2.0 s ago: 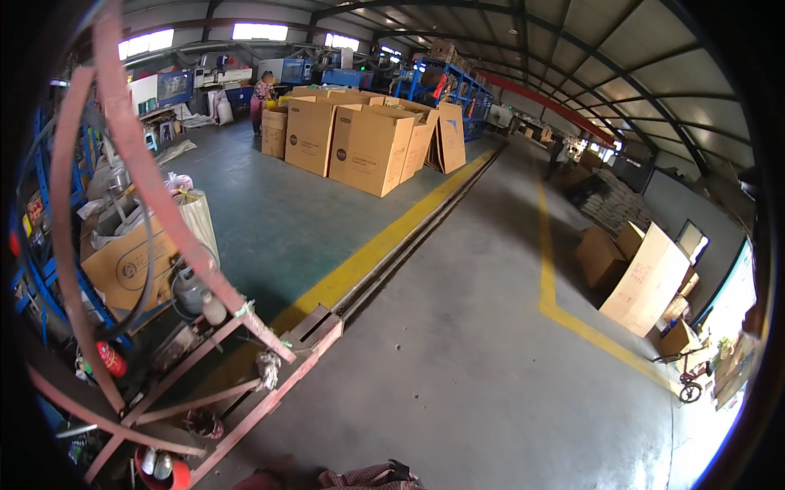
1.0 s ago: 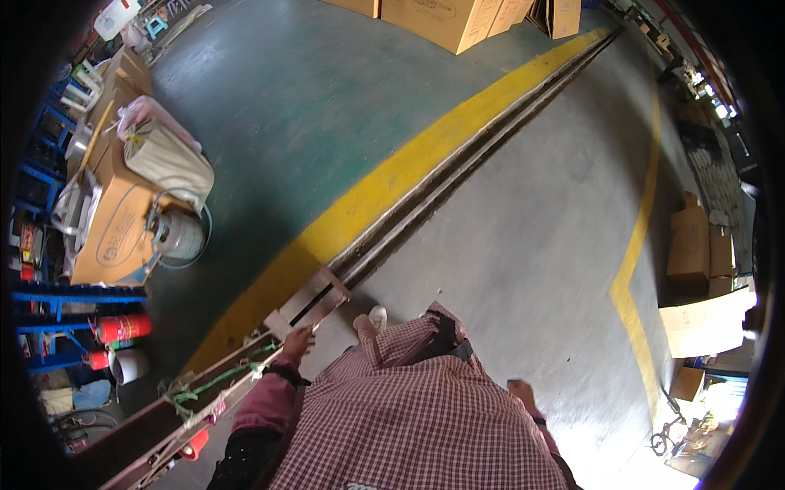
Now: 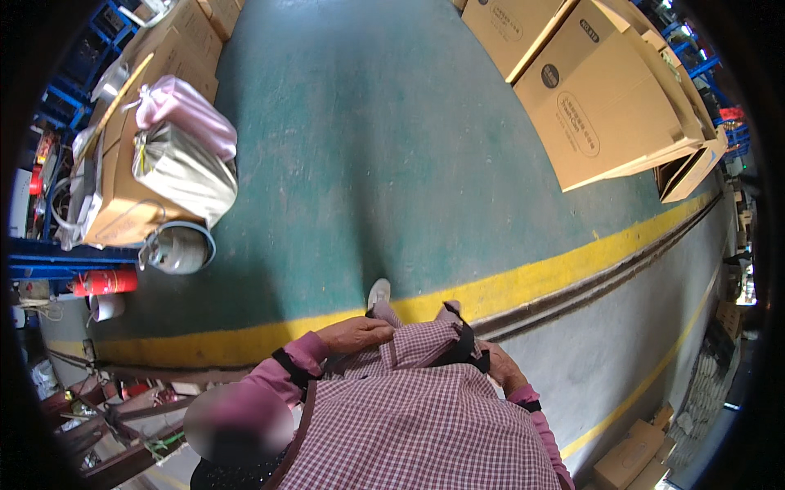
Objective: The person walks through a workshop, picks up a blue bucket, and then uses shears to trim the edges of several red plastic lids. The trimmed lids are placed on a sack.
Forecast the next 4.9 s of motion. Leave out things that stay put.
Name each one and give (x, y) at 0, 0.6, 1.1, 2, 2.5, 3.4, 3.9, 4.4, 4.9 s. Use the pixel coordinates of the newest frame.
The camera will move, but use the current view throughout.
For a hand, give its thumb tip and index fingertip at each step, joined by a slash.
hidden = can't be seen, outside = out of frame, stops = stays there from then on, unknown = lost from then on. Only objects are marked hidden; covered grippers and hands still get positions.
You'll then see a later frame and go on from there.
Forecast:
left hand: (391, 338)/(394, 338) (404, 87)/(400, 97) (422, 10)/(428, 16) outside outside outside outside outside outside
right hand: (474, 345)/(460, 342) (490, 93)/(489, 98) (445, 10)/(441, 17) outside outside outside outside outside outside

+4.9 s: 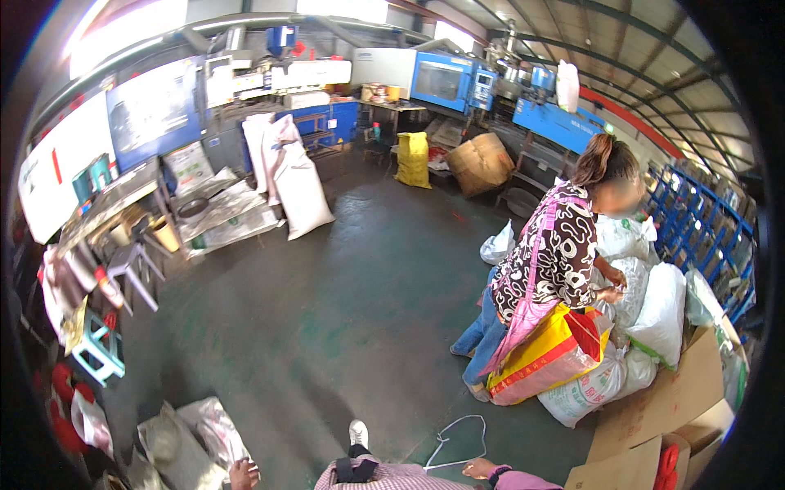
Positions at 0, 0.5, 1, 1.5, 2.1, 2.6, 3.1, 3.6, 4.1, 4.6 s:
left hand: (246, 465)/(249, 463) (235, 402)/(237, 405) (203, 317)/(205, 326) (211, 331)/(213, 334) (202, 331)/(207, 334) (176, 281)/(179, 285) (151, 215)/(152, 218) (150, 185)/(150, 185) stops
right hand: (463, 473)/(464, 470) (393, 341)/(394, 343) (359, 357)/(364, 360) (353, 277)/(355, 280) (274, 236)/(278, 238) (259, 231)/(263, 234) (218, 197)/(221, 199) (210, 205)/(212, 208) (187, 213)/(188, 216) (171, 240)/(173, 242)

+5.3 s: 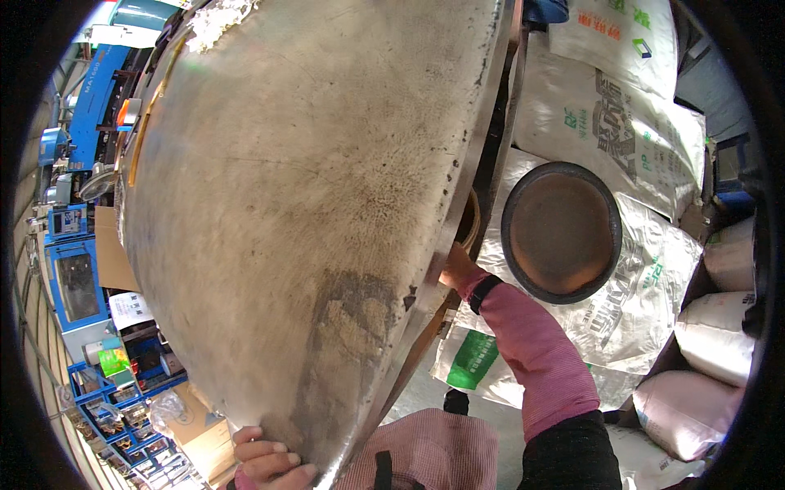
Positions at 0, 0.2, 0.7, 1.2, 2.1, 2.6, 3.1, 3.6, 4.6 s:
tan plastic pot: (467, 220) (465, 207) (490, 252) (547, 373) (617, 364) (624, 350) (624, 350) (623, 350) (661, 291)
tan plastic pot: hidden hidden (426, 273) (465, 141) (465, 141) (465, 141) (465, 141) (465, 141) (474, 114)
left hand: (317, 481)/(305, 474) (318, 480)/(307, 468) (319, 458)/(315, 444) (315, 447)/(312, 436) (312, 448)/(310, 435) (305, 433)/(309, 428) (277, 415)/(279, 396) (348, 479)/(351, 482) (480, 127)/(477, 98)
right hand: (425, 263)/(427, 264) (429, 263)/(434, 262) (504, 351)/(508, 335) (555, 417)/(559, 416) (586, 405)/(597, 390) (559, 436)/(575, 428) (572, 421)/(586, 411) (578, 414)/(601, 395) (635, 314)/(640, 307)

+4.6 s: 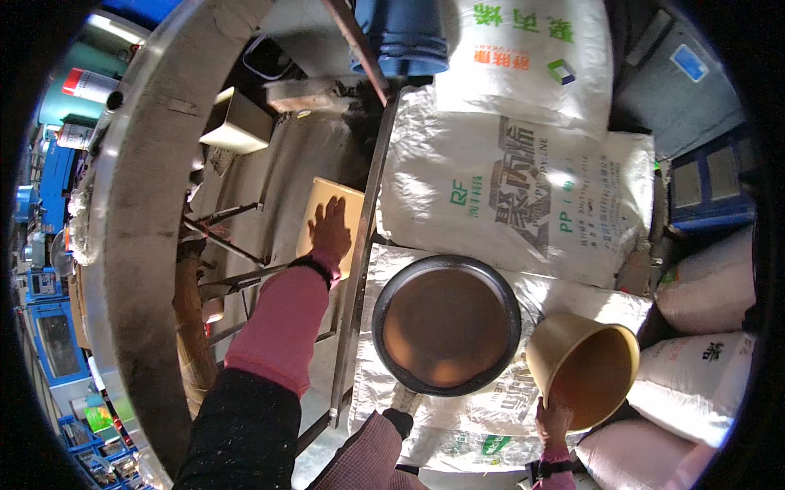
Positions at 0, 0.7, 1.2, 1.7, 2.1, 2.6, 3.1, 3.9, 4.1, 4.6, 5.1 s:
tan plastic pot: (583, 367) (583, 373) (583, 370) (578, 410) outside hidden hidden hidden hidden hidden outside
tan plastic pot: (331, 224) (331, 223) (326, 242) (271, 280) outside hidden hidden outside outside outside outside
left hand: (345, 232)/(339, 200) (346, 213)/(351, 195) (313, 272)/(310, 271) (295, 337)/(291, 331) outside unknown
right hand: (542, 400)/(551, 390) (546, 416)/(554, 409) (543, 404)/(551, 399) (536, 441)/(542, 437) outside outside unknown

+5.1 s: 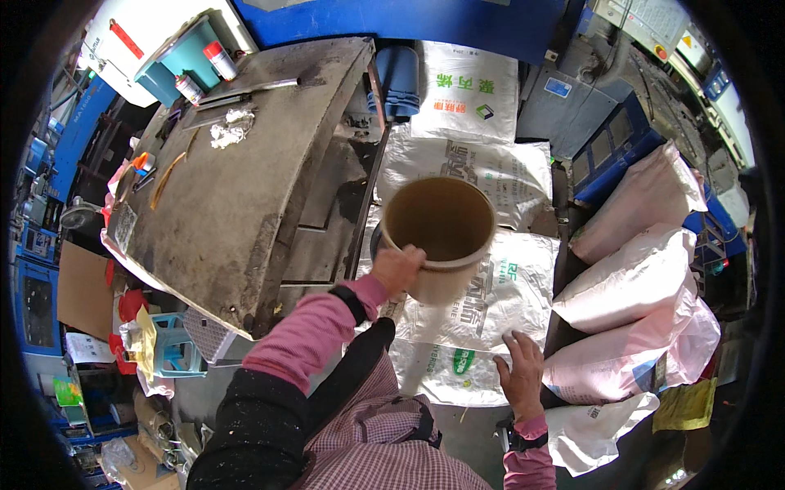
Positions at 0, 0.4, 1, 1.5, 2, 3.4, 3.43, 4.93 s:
tan plastic pot: (438, 225) (347, 184) (316, 215) (317, 238) stops
tan plastic pot: (438, 263) (343, 220) (326, 231) (325, 247) (325, 247) hidden hidden hidden
blue plastic bucket: (397, 103) (397, 103) (397, 103) (397, 103) (397, 103) (397, 103) (397, 103) (474, 80)
blue plastic bucket: hidden hidden hidden hidden hidden (407, 108) (407, 108) (482, 99)
blue plastic bucket: (396, 71) (396, 71) (396, 71) (396, 71) (396, 71) (396, 71) (396, 71) (438, 142)
left hand: (418, 267)/(416, 262) (341, 222)/(341, 224) (325, 253)/(319, 252) (340, 272)/(336, 266) (369, 265)/(362, 245) (306, 140)/(287, 140) (308, 137)/(286, 141) (416, 206)/(419, 216)
right hand: (496, 363)/(505, 340) (464, 411)/(469, 397) (455, 407)/(457, 394) (456, 409)/(457, 398) (484, 405)/(486, 390) (414, 121)/(411, 131) (413, 119)/(408, 128) (511, 77)/(504, 80)

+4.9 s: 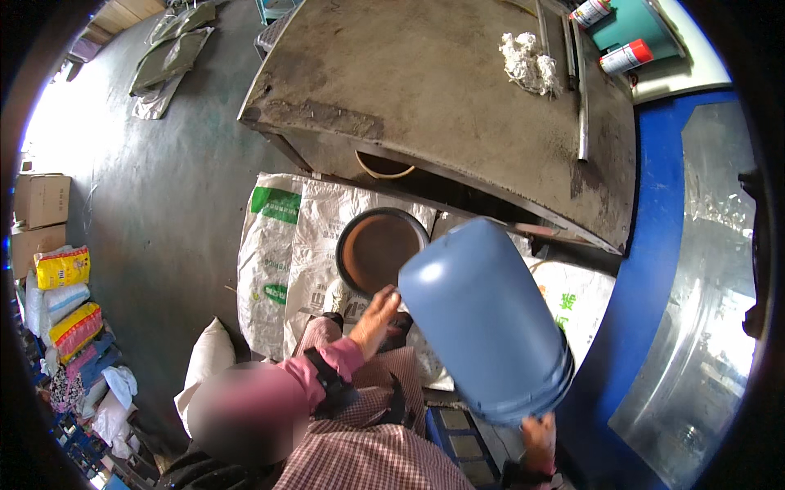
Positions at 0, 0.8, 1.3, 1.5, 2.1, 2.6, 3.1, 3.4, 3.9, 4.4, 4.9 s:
blue plastic bucket: (525, 386) (438, 266) (412, 270) (402, 271) (489, 311) (496, 319) (504, 327) (509, 328) (515, 347) (521, 363) (529, 391)
blue plastic bucket: (515, 371) (386, 255) (394, 259) (398, 261) (406, 265) (400, 272) (394, 264) (395, 268) (425, 286) (424, 301) (456, 330)
blue plastic bucket: (481, 312) (373, 252) (367, 249) (364, 247) (355, 243) stops
left hand: (395, 298)/(395, 289) (387, 288)/(388, 277) (375, 291)/(378, 281) (369, 290)/(371, 280) (365, 272)/(361, 266) (359, 273)/(357, 272) (344, 278)/(345, 286) (330, 293)/(337, 298) (337, 310)/(349, 314) (365, 303)/(370, 308) (386, 345)/(395, 328)
right hand: (524, 414)/(526, 403) (412, 323)/(415, 319) (391, 336)/(395, 331) (387, 340)/(390, 336) (504, 389)/(510, 391) (512, 388)/(518, 391) (518, 387)/(524, 390) (520, 386)/(526, 388) (524, 391)/(532, 394) (523, 404)/(530, 406) (525, 422)/(533, 426)

